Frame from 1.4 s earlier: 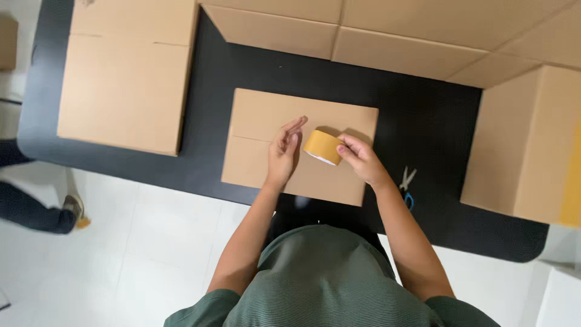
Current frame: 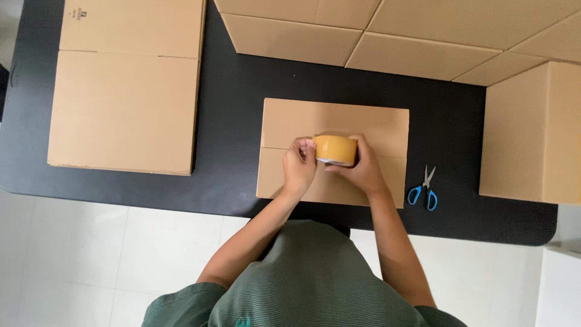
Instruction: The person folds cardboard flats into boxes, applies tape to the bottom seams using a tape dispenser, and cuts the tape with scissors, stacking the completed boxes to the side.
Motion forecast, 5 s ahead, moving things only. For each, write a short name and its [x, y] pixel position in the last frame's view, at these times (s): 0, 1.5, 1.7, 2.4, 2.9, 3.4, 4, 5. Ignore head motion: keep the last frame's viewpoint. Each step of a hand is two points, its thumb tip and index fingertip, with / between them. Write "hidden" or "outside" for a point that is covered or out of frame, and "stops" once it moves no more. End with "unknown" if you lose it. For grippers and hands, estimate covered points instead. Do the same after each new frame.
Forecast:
roll of yellow-brown packing tape: [335, 150] [332, 157] [331, 156] [334, 156] [401, 161] [426, 166] [418, 166] [452, 170]
left hand: [313, 143]/[314, 144] [261, 144]/[260, 146] [263, 145]/[264, 147] [271, 156]/[244, 131] [290, 183]/[280, 118] [296, 179]/[287, 118] [402, 197]/[383, 157] [448, 201]/[454, 176]
right hand: [325, 169]/[347, 140] [336, 162]/[337, 141] [336, 162]/[337, 141] [336, 165]/[337, 141] [411, 169]/[411, 146] [439, 169]/[440, 159] [427, 166]/[427, 160] [447, 181]/[456, 170]

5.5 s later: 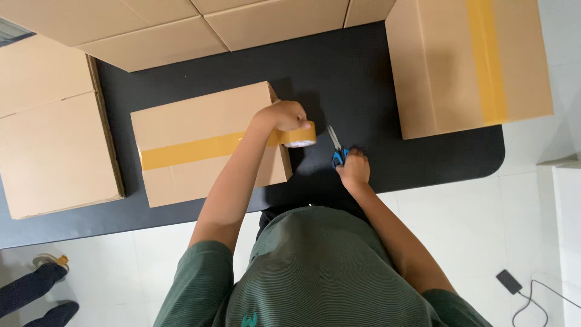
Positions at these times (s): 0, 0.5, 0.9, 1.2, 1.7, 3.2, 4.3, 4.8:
roll of yellow-brown packing tape: [300, 134] [309, 131] [319, 114] [320, 114] [317, 112] [318, 112] [317, 107] [325, 104]
blue-handled scissors: [338, 150] [357, 145] [327, 165] [316, 154] [313, 147] [314, 144] [315, 145] [325, 155]
left hand: [311, 127]/[303, 129] [309, 130]/[312, 124] [312, 117]/[317, 111] [311, 116]/[315, 109] [308, 113]/[310, 106] [308, 113]/[311, 104] [309, 112]/[309, 102] [323, 108]/[323, 97]
right hand: [340, 167]/[354, 154] [339, 158]/[346, 150] [323, 180]/[324, 170] [315, 157]/[316, 165] [312, 151]/[314, 157] [313, 147]/[315, 155] [314, 149]/[316, 156] [327, 164]/[328, 169]

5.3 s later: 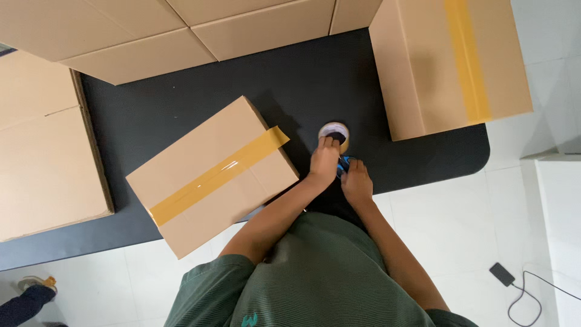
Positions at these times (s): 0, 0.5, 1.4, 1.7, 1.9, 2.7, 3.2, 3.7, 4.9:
small cardboard box: [213, 176] [213, 176] [209, 173] [193, 170] [191, 166] [282, 106] [371, 116] [339, 115] [248, 48]
roll of yellow-brown packing tape: [333, 137] [218, 194] stops
left hand: [336, 147]/[334, 147] [334, 182]/[330, 169] [254, 186]/[233, 164] [248, 184]/[227, 161] [182, 182]/[144, 174] [229, 67]/outside [350, 36]/[331, 14] [327, 38]/[324, 0] [277, 179]/[290, 164]
right hand: [344, 173]/[350, 164] [288, 127]/[287, 135] [281, 141]/[294, 129] [250, 148]/[263, 128] [242, 146]/[261, 129] [389, 169]/[409, 147] [355, 199]/[382, 180] [321, 200]/[377, 176] [289, 168]/[282, 150]

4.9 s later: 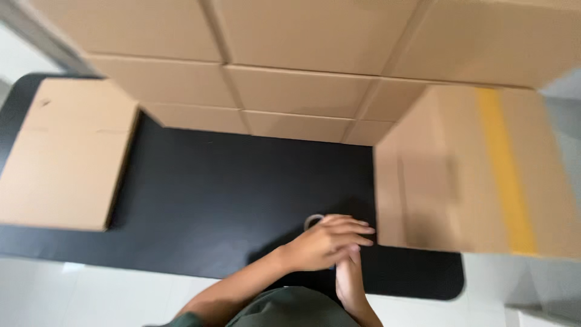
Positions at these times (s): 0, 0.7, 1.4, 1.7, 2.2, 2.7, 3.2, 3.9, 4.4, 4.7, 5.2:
large foldable cardboard box: [65, 153] [65, 153] [65, 153] [32, 109] outside [161, 135] [235, 172] outside [214, 312] [258, 242] [266, 213]
left hand: [357, 249]/[371, 242] [175, 211]/[172, 210] [173, 204]/[181, 204] [171, 202]/[180, 200] [156, 200]/[150, 203] [159, 192]/[164, 167] [279, 243]/[293, 232] [294, 268]/[293, 250] [267, 299]/[268, 297] [283, 299]/[283, 293] [171, 219]/[153, 188]
right hand: [347, 245]/[345, 227] [205, 183]/[199, 183] [192, 191]/[197, 193] [191, 188]/[199, 190] [185, 174]/[191, 176] [232, 202]/[246, 202] [331, 301]/[338, 290] outside/[338, 291] outside/[386, 286] [395, 312]/[402, 288] [397, 313]/[394, 306]

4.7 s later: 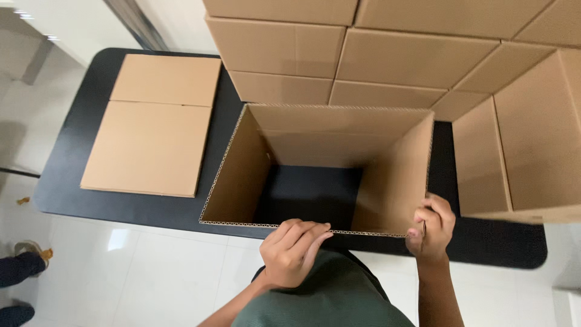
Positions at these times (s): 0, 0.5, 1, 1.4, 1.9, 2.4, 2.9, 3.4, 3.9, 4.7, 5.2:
roll of yellow-brown packing tape: [406, 199] [406, 199] [406, 199] [406, 199] [406, 199] [406, 199] [406, 199] [406, 199] [406, 199] [414, 181] [310, 167]
large foldable cardboard box: [318, 168] [304, 166] [316, 163] [322, 168] [324, 171] [322, 169] [322, 176] stops
left hand: [328, 231]/[327, 226] [217, 184]/[197, 159] [219, 235]/[264, 191] [229, 218]/[273, 203] [264, 177]/[268, 153] [340, 214]/[334, 176] [340, 209]/[321, 167] [342, 205]/[323, 165] [360, 205]/[353, 166] [327, 183]/[315, 150] [279, 157]/[294, 150]
right hand: [416, 233]/[417, 217] [417, 234]/[412, 233] [428, 230]/[379, 212] [441, 206]/[367, 199] [374, 191]/[390, 166] [353, 123]/[373, 85] [335, 192]/[337, 165] [348, 192]/[370, 166] [405, 193]/[408, 186] [418, 189]/[419, 190] [316, 158]/[316, 166]

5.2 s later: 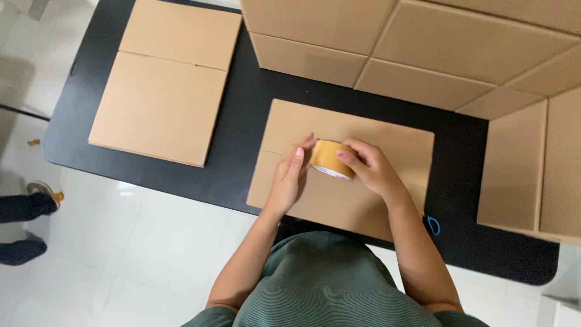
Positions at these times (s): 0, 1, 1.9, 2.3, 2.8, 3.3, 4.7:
roll of yellow-brown packing tape: [332, 159] [321, 155] [323, 166] [325, 166] [324, 165] [331, 163] [442, 196]
left hand: [303, 149]/[319, 140] [280, 142]/[282, 141] [246, 144]/[245, 145] [266, 153]/[267, 156] [245, 150]/[254, 139] [305, 199]/[283, 118] [315, 193]/[295, 120]
right hand: [342, 154]/[340, 161] [313, 174]/[325, 147] [317, 174]/[319, 152] [320, 174]/[321, 153] [317, 172]/[319, 151] [327, 170]/[328, 144] [441, 196]/[445, 187]

